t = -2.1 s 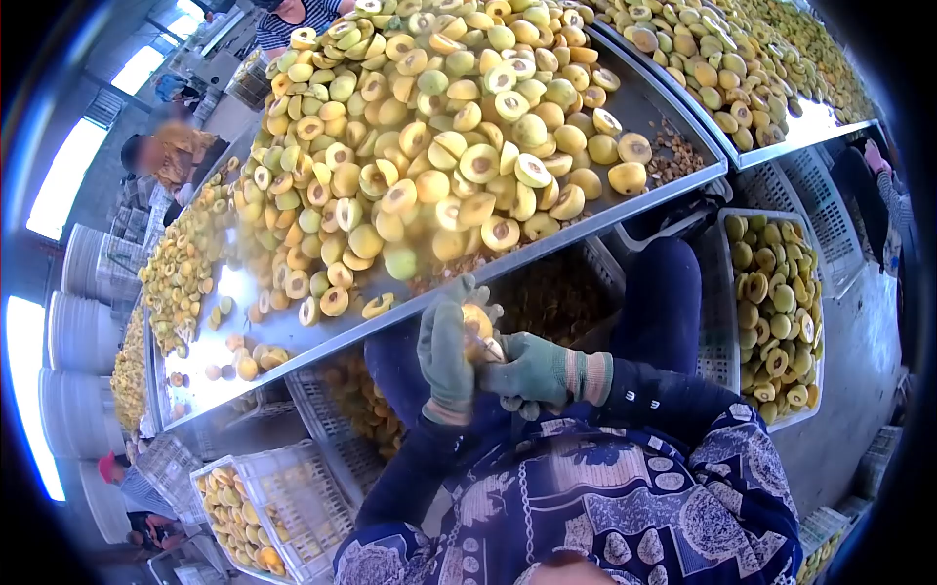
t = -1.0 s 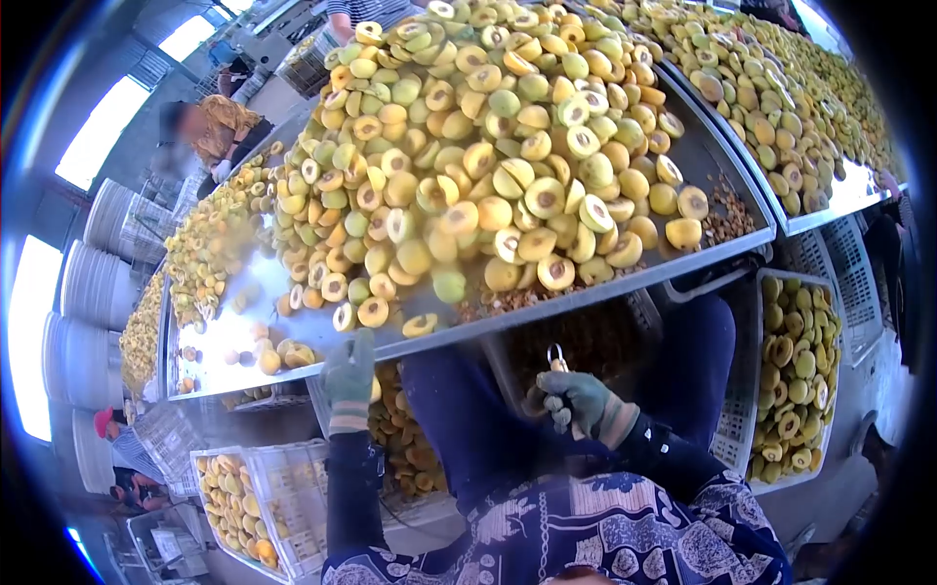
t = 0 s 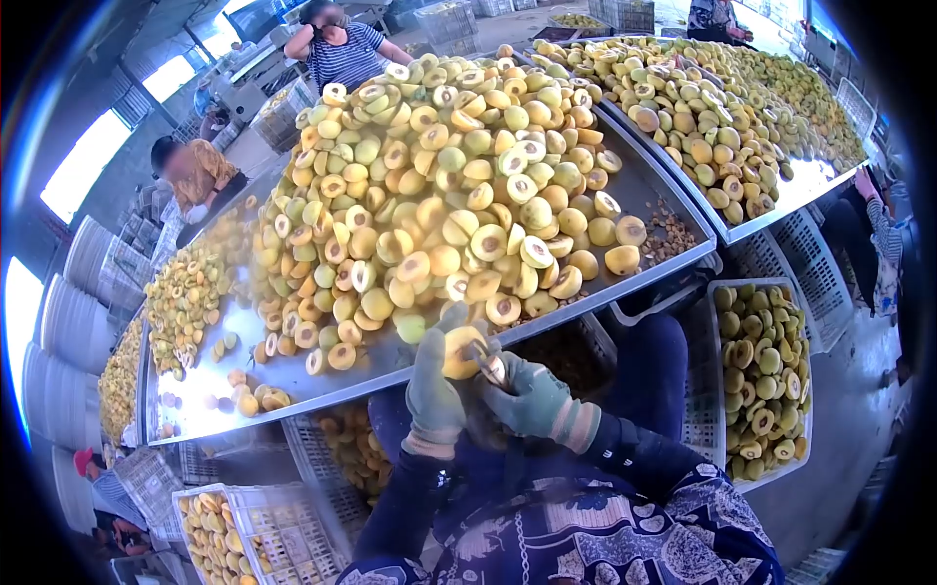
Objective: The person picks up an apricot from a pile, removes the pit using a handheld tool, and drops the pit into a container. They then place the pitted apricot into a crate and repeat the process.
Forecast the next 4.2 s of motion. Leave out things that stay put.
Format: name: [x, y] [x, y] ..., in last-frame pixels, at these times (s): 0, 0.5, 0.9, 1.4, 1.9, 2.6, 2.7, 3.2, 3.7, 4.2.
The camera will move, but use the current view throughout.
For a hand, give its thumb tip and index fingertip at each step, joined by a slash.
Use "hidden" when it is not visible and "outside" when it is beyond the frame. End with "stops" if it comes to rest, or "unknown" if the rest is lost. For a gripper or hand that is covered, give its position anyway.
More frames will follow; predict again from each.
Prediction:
metal pitting tool: [490, 366] [493, 388] [504, 394] [518, 388] [510, 380] [490, 379] [497, 386] [502, 392] [502, 397] [520, 385]
yellow apricot half: [463, 352] [480, 370] [497, 370] [373, 381] hidden hidden hidden hidden hidden hidden
green apricot half: [410, 326] [410, 326] [410, 326] [410, 326] [412, 319] [463, 365] [468, 368] [481, 378] [484, 382] [494, 378]
left hand: [428, 334]/[456, 312] [443, 346]/[470, 332] [470, 344]/[490, 331] [359, 366]/[366, 354] [425, 327]/[402, 314] [439, 344]/[466, 324] [442, 347]/[467, 324] [456, 362]/[475, 331] [460, 366]/[481, 340] [483, 372]/[488, 341]
right hand: [478, 387]/[477, 372] [483, 408]/[485, 381] [497, 419]/[506, 440] [513, 410]/[522, 422] [500, 394]/[508, 400] [478, 400]/[474, 380] [482, 398]/[475, 391] [491, 412]/[490, 396] [491, 414]/[484, 396] [504, 397]/[498, 390]

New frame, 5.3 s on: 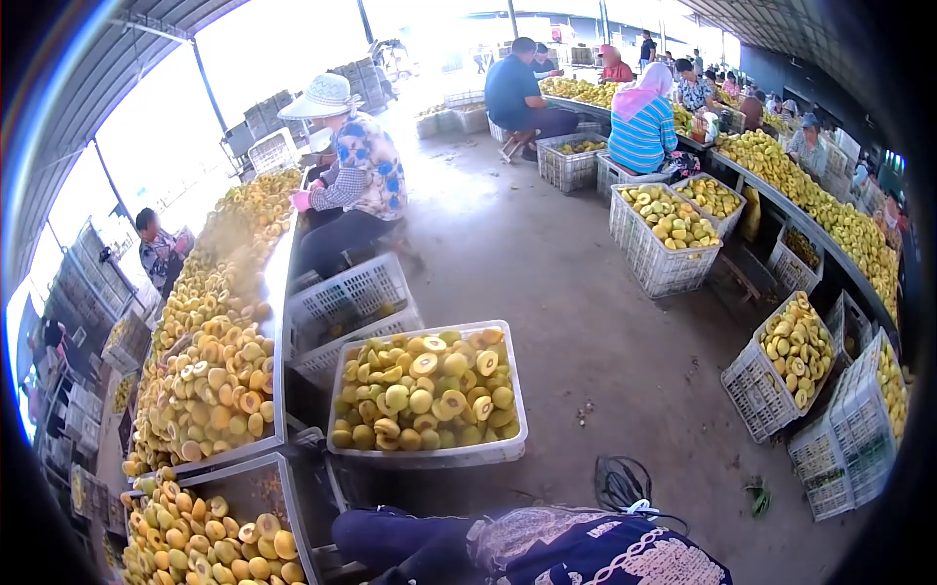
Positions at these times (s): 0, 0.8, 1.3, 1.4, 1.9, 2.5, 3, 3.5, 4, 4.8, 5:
left hand: [332, 580]/[322, 573] outside outside outside outside outside outside outside outside unknown

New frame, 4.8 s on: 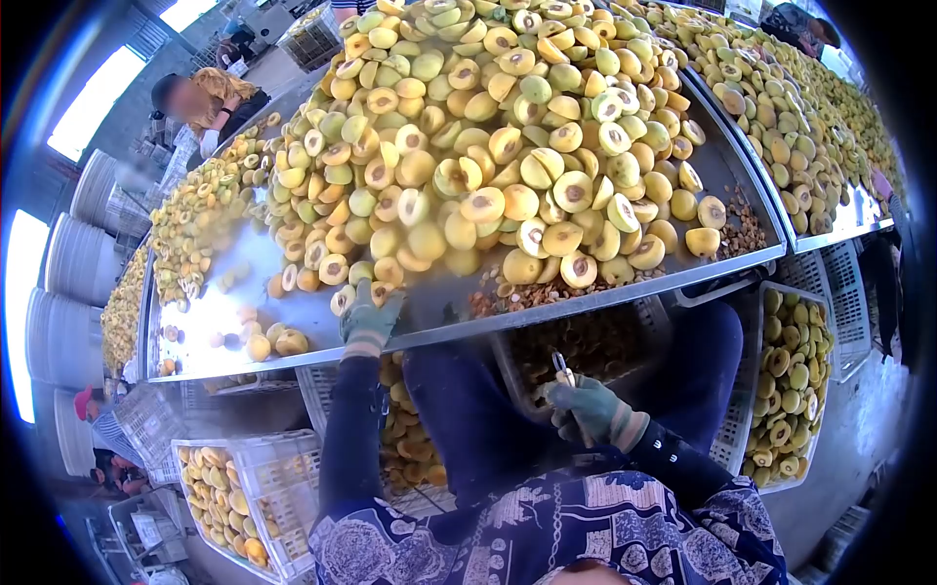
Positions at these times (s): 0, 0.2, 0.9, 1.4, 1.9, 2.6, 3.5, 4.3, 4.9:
metal pitting tool: [564, 373] [562, 366] [603, 378] [586, 395] [565, 389] [573, 390] [594, 407] [606, 402] [600, 402]
yellow apricot half: [382, 292] [388, 291] [587, 358] [580, 378] [573, 373] [573, 369] [578, 375] [594, 373] [590, 377]
left hand: [390, 290]/[365, 284] [403, 295]/[382, 276] [572, 342]/[577, 307] [565, 350]/[576, 330] [553, 346]/[565, 327] [557, 345]/[568, 330] [563, 351]/[572, 332] [593, 356]/[599, 335] [576, 360]/[592, 345]
right hand: [548, 387]/[551, 398] [546, 381]/[549, 387] [597, 396]/[598, 365] [581, 419]/[575, 393] [558, 408]/[551, 381] [567, 404]/[558, 397] [580, 441]/[576, 435] [592, 434]/[590, 434] [583, 433]/[580, 426]

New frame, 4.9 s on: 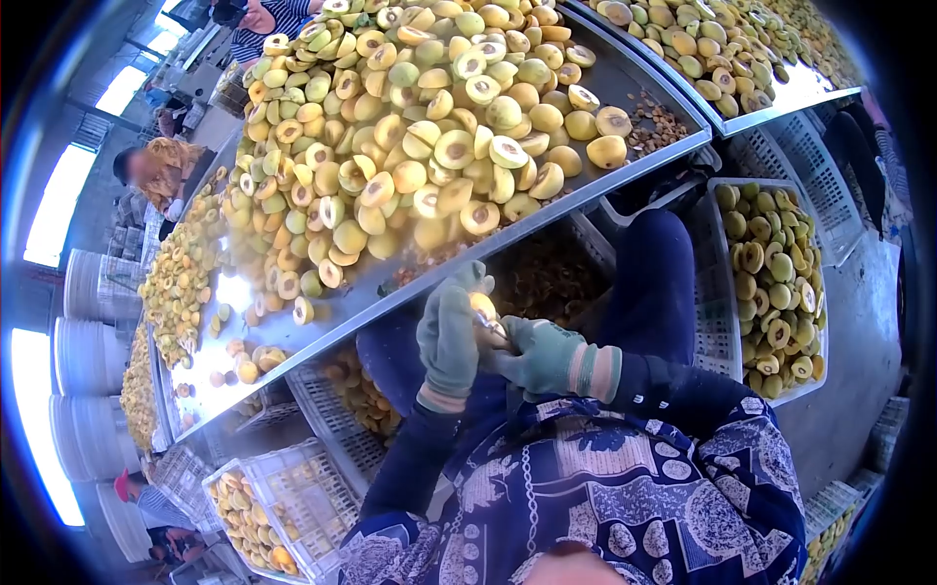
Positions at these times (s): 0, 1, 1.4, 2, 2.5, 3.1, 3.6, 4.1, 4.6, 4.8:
metal pitting tool: [495, 331] [490, 343] [484, 333] [508, 273] [504, 275] [502, 301] [504, 310] [503, 292] [554, 260] [531, 261]
yellow apricot half: [429, 233] [429, 233] [429, 233] [429, 233] [422, 230] [473, 280] [481, 292] [481, 274] [499, 279] [506, 281]
left hand: [453, 294]/[471, 277] [478, 302]/[492, 280] [457, 285]/[472, 263] [348, 288]/[340, 286] [428, 229]/[420, 226] [435, 263]/[470, 238] [444, 278]/[466, 252] [467, 280]/[479, 263] [532, 287]/[539, 273] [533, 285]/[544, 274]
right hand: [480, 363]/[485, 359] [483, 376]/[487, 386] [474, 357]/[481, 378] [490, 288]/[494, 300] [487, 297]/[492, 306] [492, 318]/[503, 306] [494, 336]/[503, 321] [493, 305]/[491, 295] [551, 291]/[545, 270] [522, 288]/[523, 267]

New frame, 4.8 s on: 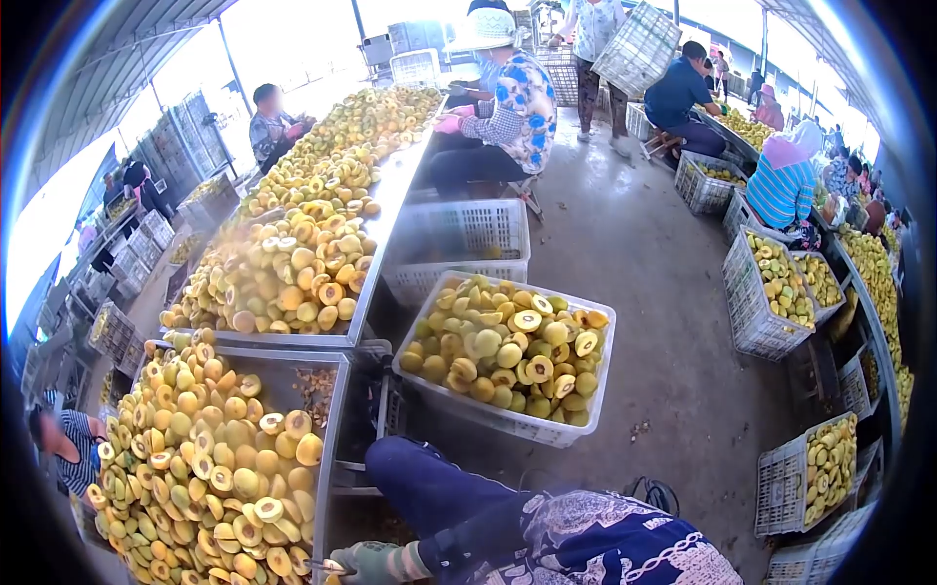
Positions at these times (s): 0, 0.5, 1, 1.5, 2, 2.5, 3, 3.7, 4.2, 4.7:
metal pitting tool: [329, 566] [338, 582] outside outside outside outside outside outside outside [353, 583]
yellow apricot half: outside [340, 581] outside outside outside outside outside outside outside hidden
left hand: [336, 582]/[338, 569] outside/[323, 571] outside outside outside outside outside outside outside outside
right hand: [341, 584]/[332, 571] outside outside outside outside outside outside outside outside outside

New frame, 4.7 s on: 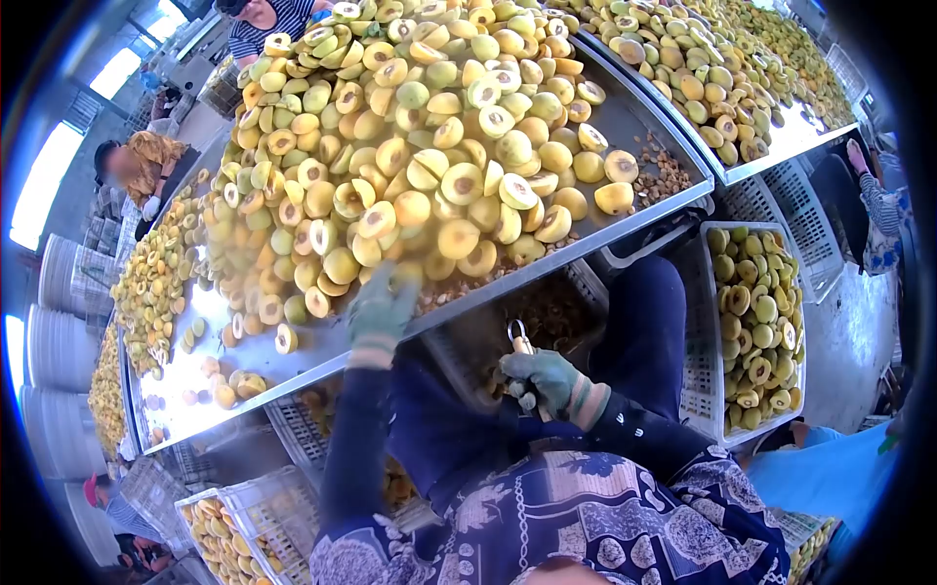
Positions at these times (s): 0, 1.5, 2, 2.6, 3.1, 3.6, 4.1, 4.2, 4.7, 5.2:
metal pitting tool: [521, 342] [511, 381] [502, 386] [491, 387] [483, 397] [485, 379] [498, 350] [495, 348] [443, 347] [449, 327]
yellow-green apricot half: [406, 273] [498, 379] [488, 379] [486, 383] [476, 376] [427, 371] hidden hidden hidden hidden
pale yellow apricot half: [286, 339] [286, 339] [286, 339] [286, 339] [286, 339] [286, 339] [286, 339] [284, 335] [330, 311] [436, 360]
left hand: [409, 285]/[395, 275] [475, 329]/[503, 342] [454, 351]/[482, 339] [464, 351]/[481, 345] [448, 343]/[471, 338] [390, 353]/[415, 334] [290, 375]/[288, 378] [277, 349]/[273, 354] [319, 329]/[308, 318] [403, 363]/[395, 327]
right hand: [504, 361]/[505, 371] [515, 405]/[520, 384] [503, 408]/[499, 386] [498, 416]/[485, 387] [486, 428]/[489, 441] [494, 410]/[483, 434] [493, 370]/[494, 381] [487, 367]/[492, 379] [432, 360]/[440, 371] [435, 354]/[425, 349]

